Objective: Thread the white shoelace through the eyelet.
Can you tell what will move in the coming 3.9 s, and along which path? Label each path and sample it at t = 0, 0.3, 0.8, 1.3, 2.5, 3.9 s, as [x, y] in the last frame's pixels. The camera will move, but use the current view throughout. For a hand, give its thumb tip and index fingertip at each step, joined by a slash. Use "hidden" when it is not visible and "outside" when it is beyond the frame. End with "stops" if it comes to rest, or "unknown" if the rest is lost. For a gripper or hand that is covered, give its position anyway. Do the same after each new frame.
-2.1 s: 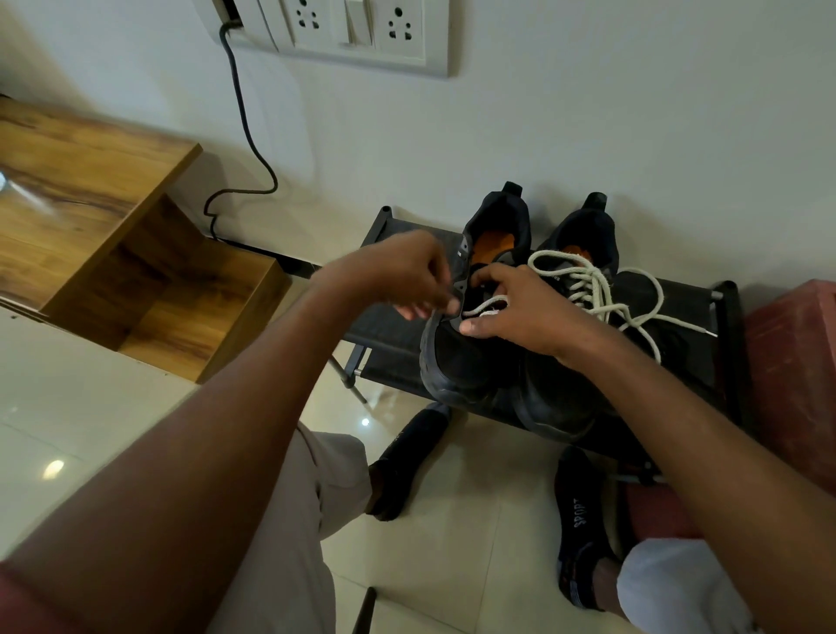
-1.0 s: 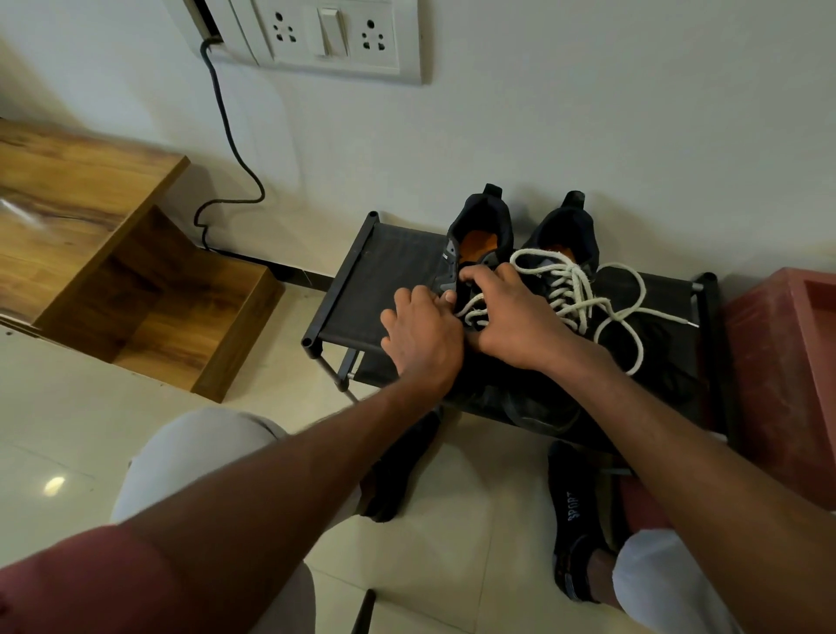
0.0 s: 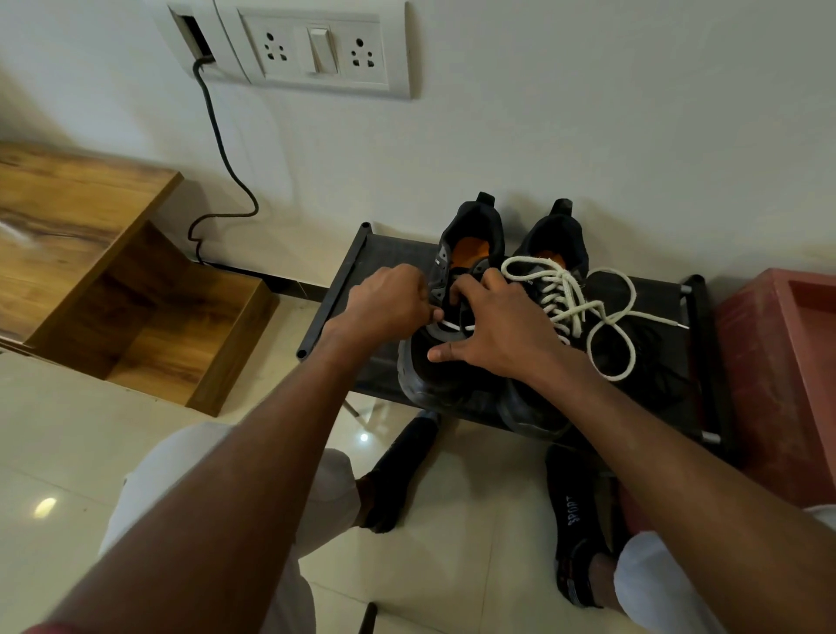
white shoelace: [452, 325] [462, 322] [434, 309] [437, 301] [428, 318] [449, 327]
left hand: [445, 311]/[420, 313] [450, 298]/[427, 303] [427, 254]/[414, 262] [429, 223]/[413, 251] [371, 311]/[350, 305] [472, 208]/[436, 260]
right hand: [429, 359]/[458, 300] [444, 356]/[476, 309] [449, 356]/[476, 310] [445, 357]/[466, 302] [446, 354]/[467, 301] [467, 316]/[481, 341]

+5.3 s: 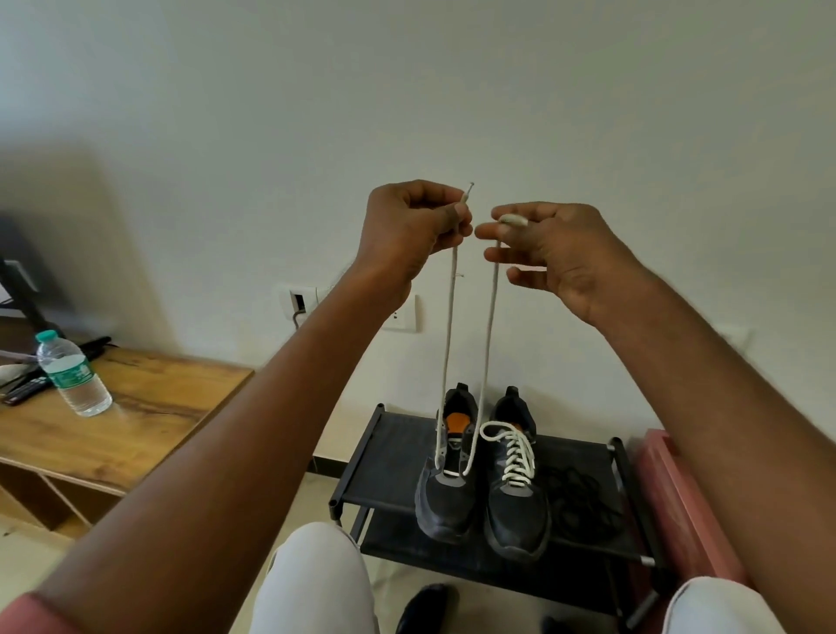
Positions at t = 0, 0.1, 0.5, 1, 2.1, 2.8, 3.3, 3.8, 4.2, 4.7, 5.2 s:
white shoelace: [448, 353] [450, 351] [457, 346] [450, 470] [447, 469] [436, 439] [467, 362] [475, 339] [475, 354] [453, 459] [440, 466]
left hand: [455, 214]/[457, 208] [461, 210]/[460, 206] [466, 196]/[468, 198] [452, 368]/[443, 375] [428, 461]/[422, 459] [442, 328]/[437, 315] [493, 211]/[489, 215] [518, 174]/[514, 175] [498, 188]/[496, 192] [398, 417]/[394, 414] [417, 434]/[409, 435]
right hand: [503, 227]/[495, 217] [503, 214]/[502, 217] [482, 196]/[485, 202] [477, 369]/[478, 375] [457, 465]/[453, 450] [465, 331]/[463, 328] [510, 209]/[507, 211] [520, 178]/[514, 183] [518, 199]/[513, 203] [483, 425]/[477, 426] [476, 447]/[467, 445]

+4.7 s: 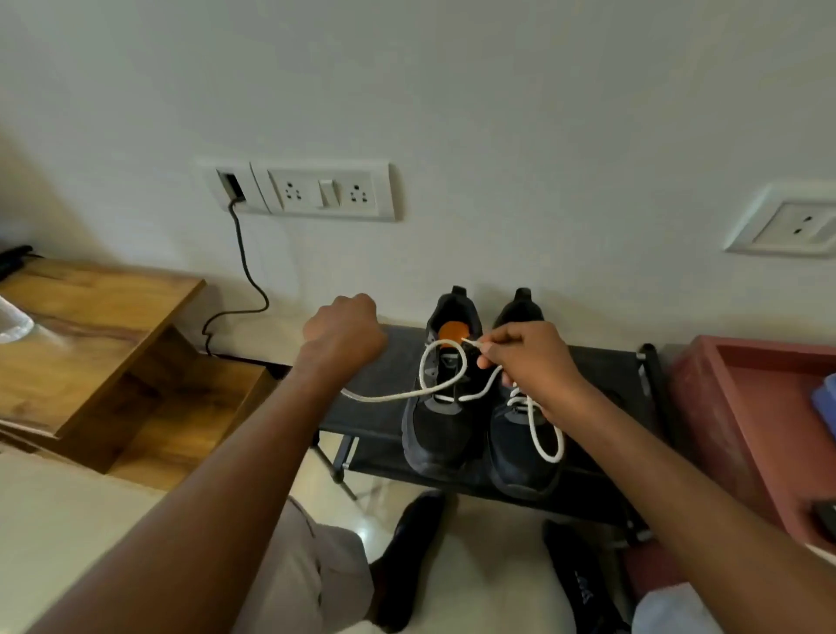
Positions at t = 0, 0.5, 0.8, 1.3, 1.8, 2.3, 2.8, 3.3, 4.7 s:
white shoelace: [444, 387] [430, 391] [415, 390] [416, 383] [441, 385] [445, 384] [437, 384] [421, 393] [440, 390]
left hand: [372, 337]/[368, 332] [400, 355]/[390, 356] [357, 377]/[350, 363] [405, 335]/[441, 322] [415, 381]/[433, 360] [414, 380]/[421, 338] [412, 386]/[417, 382] [411, 386]/[419, 381] [433, 380]/[420, 381]
right hand: [484, 344]/[476, 346] [474, 367]/[463, 366] [450, 365]/[447, 360] [451, 374]/[445, 371] [442, 380]/[444, 373] [440, 379]/[444, 366] [439, 378]/[446, 374] [442, 386]/[440, 389] [435, 405]/[436, 374]

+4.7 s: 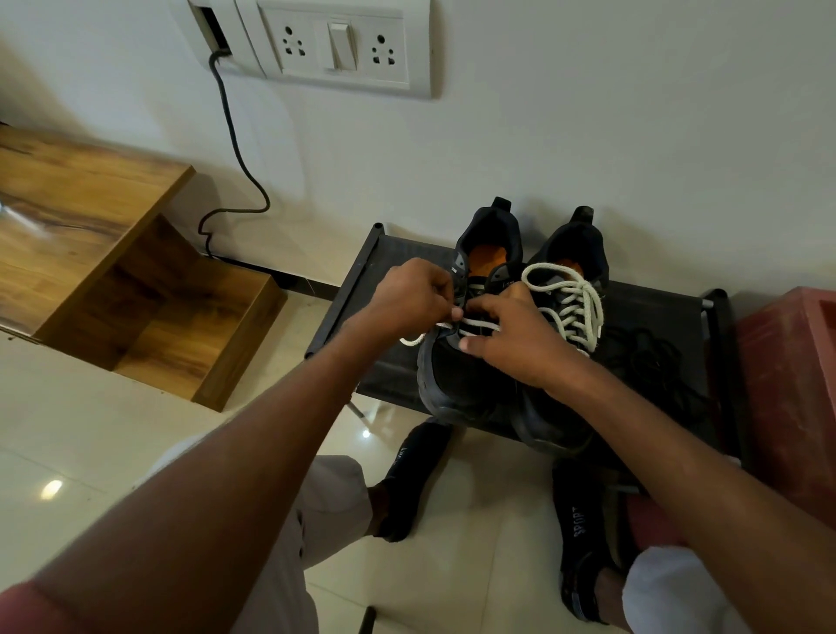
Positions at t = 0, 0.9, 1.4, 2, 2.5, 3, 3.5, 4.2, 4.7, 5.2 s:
white shoelace: [468, 324] [471, 325] [429, 306] [455, 318] [416, 301] [442, 337] [490, 346] [478, 291] [435, 334] [407, 346]
left hand: [460, 312]/[444, 312] [451, 301]/[433, 298] [463, 203]/[438, 219] [447, 210]/[430, 222] [436, 210]/[417, 223] [382, 245]/[376, 247] [508, 217]/[498, 253] [454, 292]/[449, 306] [481, 282]/[476, 283] [469, 297]/[470, 300]
right hand: [460, 341]/[463, 304] [461, 360]/[480, 284] [462, 366]/[481, 290] [472, 367]/[493, 297] [430, 331]/[433, 304] [457, 323]/[470, 305] [580, 189]/[572, 183] [534, 254]/[526, 257] [500, 269]/[494, 267] [506, 311]/[487, 300]

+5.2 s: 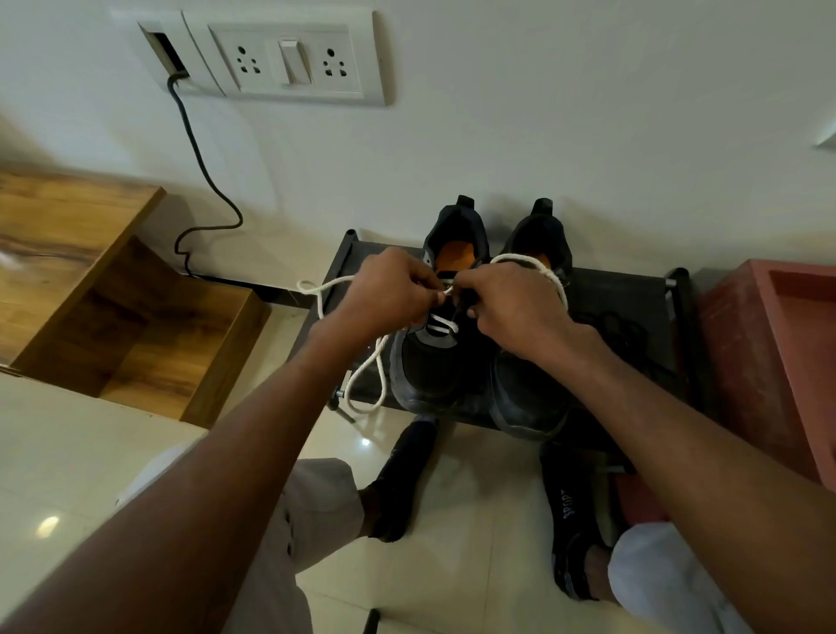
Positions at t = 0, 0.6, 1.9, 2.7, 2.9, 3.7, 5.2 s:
white shoelace: [381, 345] [387, 348] [394, 355] [338, 308] [337, 307] [338, 311] [383, 369]
left hand: [437, 293]/[439, 296] [446, 312]/[457, 314] [447, 312]/[456, 312] [447, 314]/[450, 325] [447, 314]/[451, 319] [443, 303]/[455, 306] [448, 318]/[463, 272]
right hand: [474, 304]/[456, 294] [492, 291]/[456, 281] [484, 299]/[455, 285] [483, 298]/[457, 287] [480, 300]/[457, 287] [486, 300]/[458, 286] [479, 299]/[458, 287]

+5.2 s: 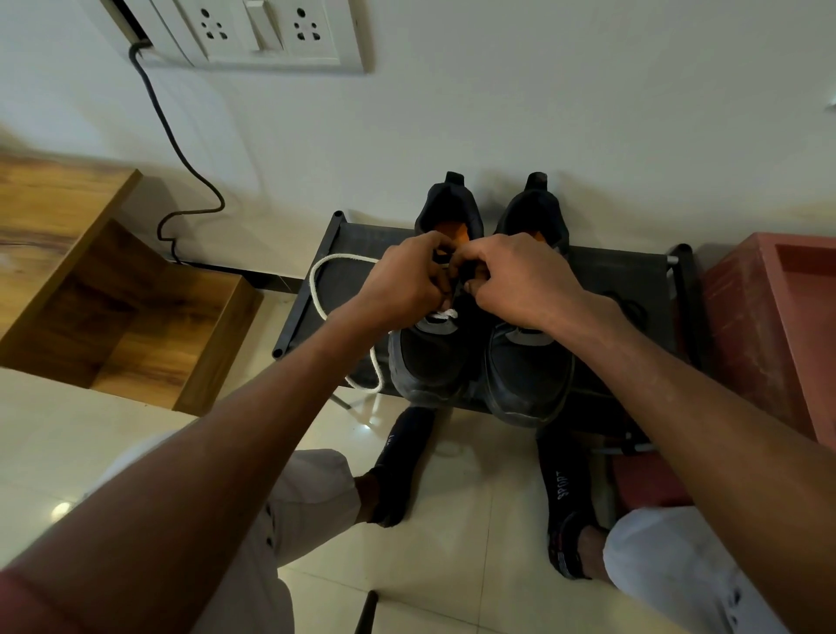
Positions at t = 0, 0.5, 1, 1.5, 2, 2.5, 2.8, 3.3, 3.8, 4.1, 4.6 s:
white shoelace: [371, 356] [374, 342] [374, 361] [374, 362] [373, 350] [380, 342] [379, 342] [382, 340] [376, 344] [374, 350] [376, 365]
left hand: [437, 301]/[452, 252] [433, 294]/[452, 270] [434, 291]/[450, 291] [435, 300]/[455, 271] [444, 300]/[450, 260] [441, 306]/[448, 263] [440, 305]/[446, 259] [439, 305]/[446, 263] [444, 301]/[455, 254] [444, 305]/[453, 263] [444, 298]/[469, 238]
right hand: [469, 280]/[447, 268] [469, 299]/[454, 264] [477, 292]/[455, 271] [474, 288]/[458, 263] [471, 287]/[462, 263] [469, 289]/[462, 273] [469, 290]/[459, 274] [471, 291]/[460, 274] [468, 289]/[456, 267] [469, 289]/[463, 272] [470, 284]/[460, 251]

